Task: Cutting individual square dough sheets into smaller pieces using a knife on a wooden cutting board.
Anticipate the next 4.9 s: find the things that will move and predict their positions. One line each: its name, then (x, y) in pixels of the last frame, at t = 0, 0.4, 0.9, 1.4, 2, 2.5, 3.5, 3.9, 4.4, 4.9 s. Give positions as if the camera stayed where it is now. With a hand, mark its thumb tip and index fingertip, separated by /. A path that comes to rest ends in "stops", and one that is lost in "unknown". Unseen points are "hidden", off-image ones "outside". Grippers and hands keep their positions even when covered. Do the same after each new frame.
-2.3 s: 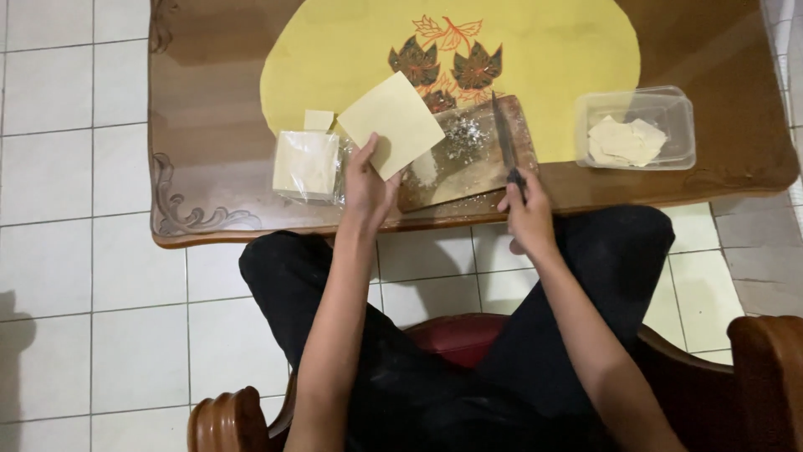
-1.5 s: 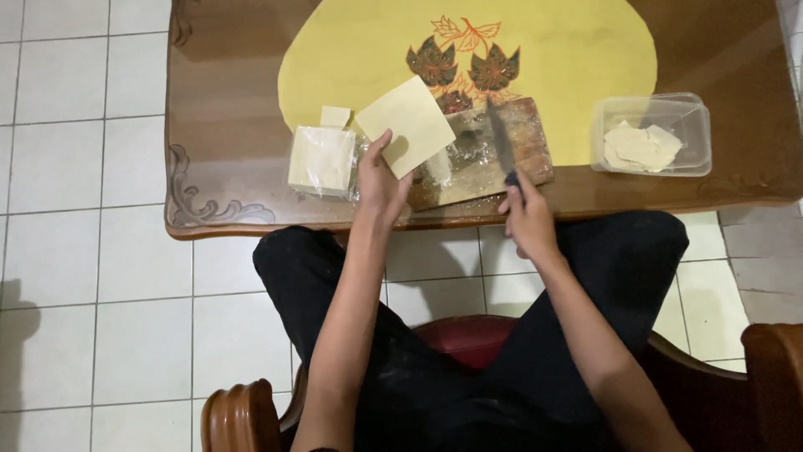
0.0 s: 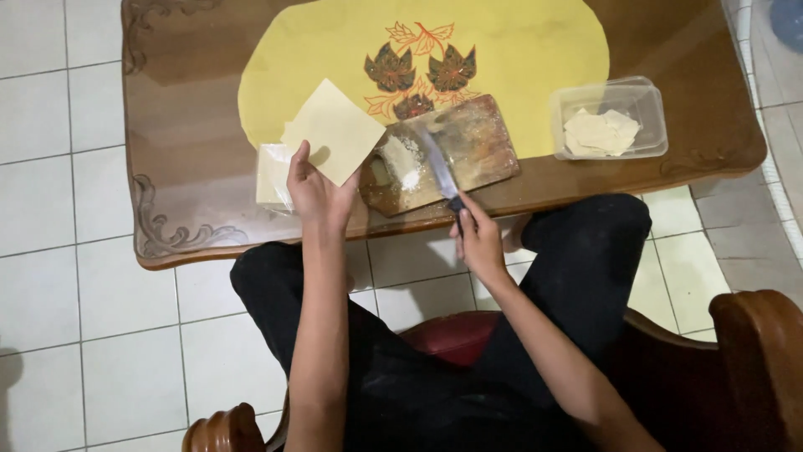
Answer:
kitchen knife with black handle: (443, 177) (441, 178) (477, 169) (470, 174) (465, 180) (503, 160) (478, 154) (475, 157) stops
pale yellow dough sheet: (334, 131) (320, 133) (321, 137) (328, 137) (338, 143) (371, 156) (470, 155) stops
left hand: (306, 135)/(318, 120) (293, 141)/(301, 122) (293, 140)/(302, 121) (302, 143)/(309, 126) (315, 145)/(320, 129) (361, 155)/(360, 150) (449, 181)/(453, 155) (450, 184)/(454, 165) (450, 181)/(457, 161) (467, 169)/(465, 142)
right hand: (466, 212)/(460, 191) (462, 211)/(457, 191) (492, 205)/(488, 183) (487, 220)/(485, 198) (486, 227)/(485, 203) (513, 207)/(514, 183) (492, 203)/(490, 178) (484, 204)/(485, 177) (482, 205)/(480, 180) (482, 210)/(480, 183)

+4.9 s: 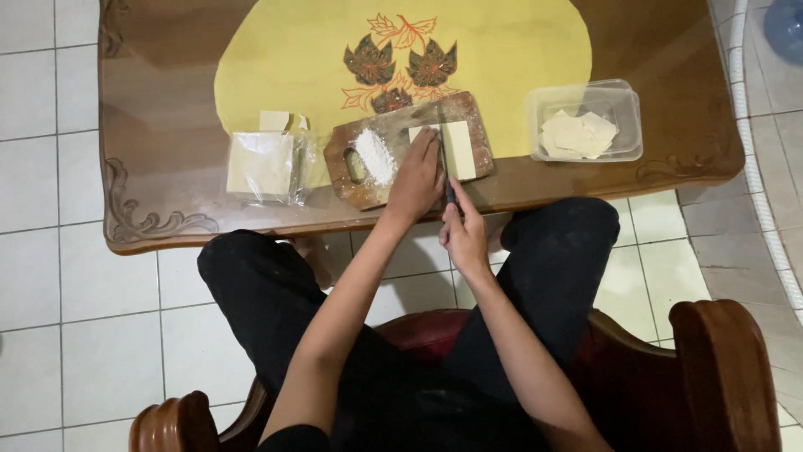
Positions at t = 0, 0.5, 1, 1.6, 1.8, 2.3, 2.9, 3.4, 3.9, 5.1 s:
right hand: (453, 207)/(452, 181) (454, 214)/(452, 188) (454, 212)/(452, 187) (455, 197)/(453, 173) (458, 209)/(456, 185) (458, 209)/(457, 185) (458, 200)/(457, 176) (461, 189)/(461, 165) (459, 193)/(456, 169) (457, 198)/(452, 173)

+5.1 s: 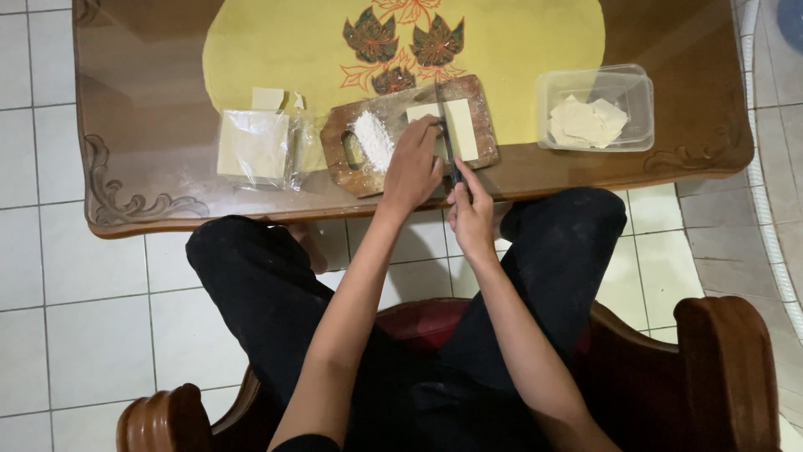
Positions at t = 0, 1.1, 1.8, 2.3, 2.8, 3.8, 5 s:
kitchen knife with black handle: (447, 141) (447, 141) (447, 149) (450, 157) (451, 164) (490, 148) (481, 144)
left hand: (439, 157)/(440, 134) (442, 163)/(440, 134) (445, 164)/(439, 131) (446, 163)/(439, 128) (448, 165)/(440, 127) (416, 131)/(422, 89) (457, 117)/(456, 106)
right hand: (462, 186)/(457, 160) (459, 187)/(457, 163) (461, 200)/(457, 175) (462, 206)/(458, 180) (464, 220)/(459, 193) (497, 201)/(496, 176) (488, 193)/(487, 168)

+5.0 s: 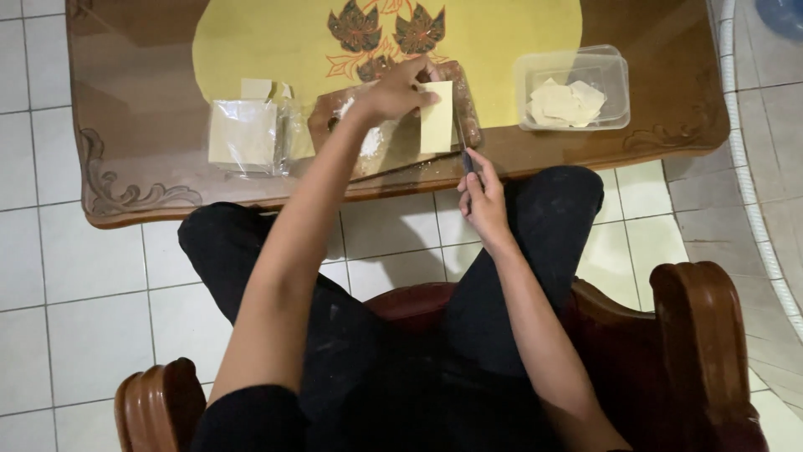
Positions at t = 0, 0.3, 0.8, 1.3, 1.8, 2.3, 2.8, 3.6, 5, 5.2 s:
kitchen knife with black handle: (460, 126) (458, 126) (459, 126) (455, 121) (463, 126) (447, 135) (446, 134) (447, 136) (415, 145) (416, 146)
pale yellow dough sheet: (435, 117) (438, 117) (443, 125) (435, 126) (418, 133) (415, 134) stops
left hand: (436, 99)/(435, 88) (424, 91)/(425, 92) (445, 116)/(438, 73) (438, 113)/(427, 88) (399, 138)/(395, 116) (408, 154)/(392, 121) (404, 153)/(388, 120) (403, 152)/(388, 121) (413, 180)/(411, 153) (412, 181)/(412, 151)
right hand: (469, 173)/(467, 149) (468, 173)/(467, 150) (469, 173)/(467, 151) (471, 175)/(466, 152) (474, 175)/(471, 151) (459, 183)/(456, 160) (460, 182)/(455, 160) (464, 179)/(459, 158) (433, 196)/(426, 172) (430, 199)/(425, 172)

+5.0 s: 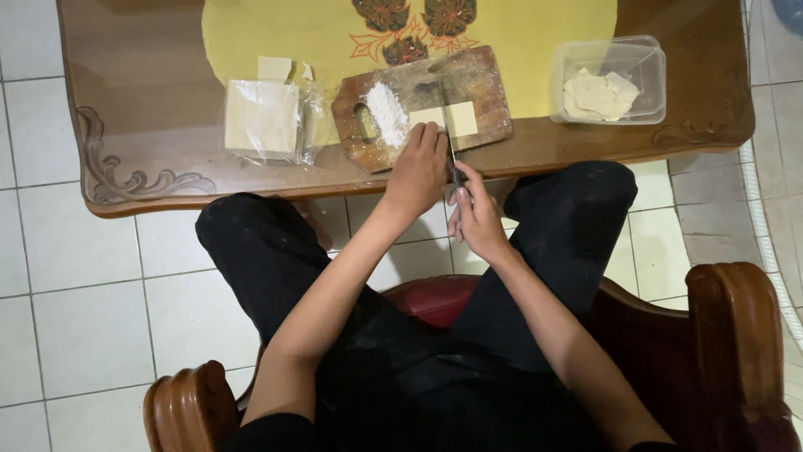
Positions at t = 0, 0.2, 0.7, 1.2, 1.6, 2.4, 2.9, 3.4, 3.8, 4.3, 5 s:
kitchen knife with black handle: (448, 136) (449, 137) (447, 136) (446, 134) (450, 141) (448, 124) (447, 128) (493, 147) (490, 134) (469, 140) (479, 133)
left hand: (441, 171)/(441, 144) (442, 173)/(443, 142) (438, 174)/(442, 142) (438, 171)/(442, 141) (435, 169)/(443, 143) (431, 170)/(444, 141) (433, 163)/(442, 139) (429, 155)/(438, 130) (432, 148)/(427, 114) (434, 104)/(431, 80) (455, 148)/(451, 106)
right hand: (465, 190)/(458, 164) (462, 193)/(457, 165) (460, 188)/(455, 160) (458, 186)/(454, 161) (460, 181)/(454, 161) (462, 162)/(455, 146) (459, 167)/(453, 150) (501, 190)/(499, 167) (501, 175)/(494, 158) (484, 177)/(477, 160) (488, 175)/(483, 156)

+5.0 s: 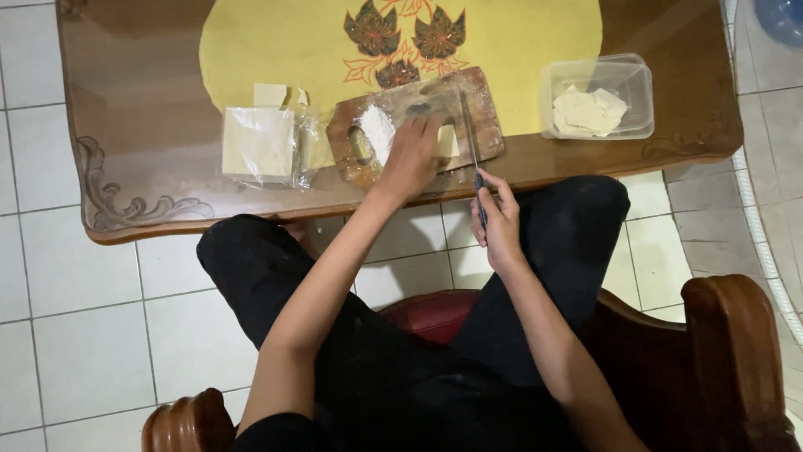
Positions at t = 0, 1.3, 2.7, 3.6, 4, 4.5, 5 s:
kitchen knife with black handle: (473, 148) (463, 144) (513, 125) (492, 131) (505, 130) (638, 109) outside
pale yellow dough sheet: (444, 141) (440, 136) (465, 177) (474, 187) (480, 188) (575, 167) (706, 161)
left hand: (450, 163)/(445, 122) (440, 143)/(444, 134) (476, 177)/(476, 156) (490, 186)/(476, 163) (475, 167)/(475, 161) (472, 173)/(477, 166) (558, 149)/(554, 116)
right hand: (483, 189)/(478, 171) (471, 193)/(471, 172) (465, 192)/(517, 152) (457, 206)/(519, 153) (469, 196)/(549, 147) (577, 167)/(636, 152) (717, 157)/(767, 142)

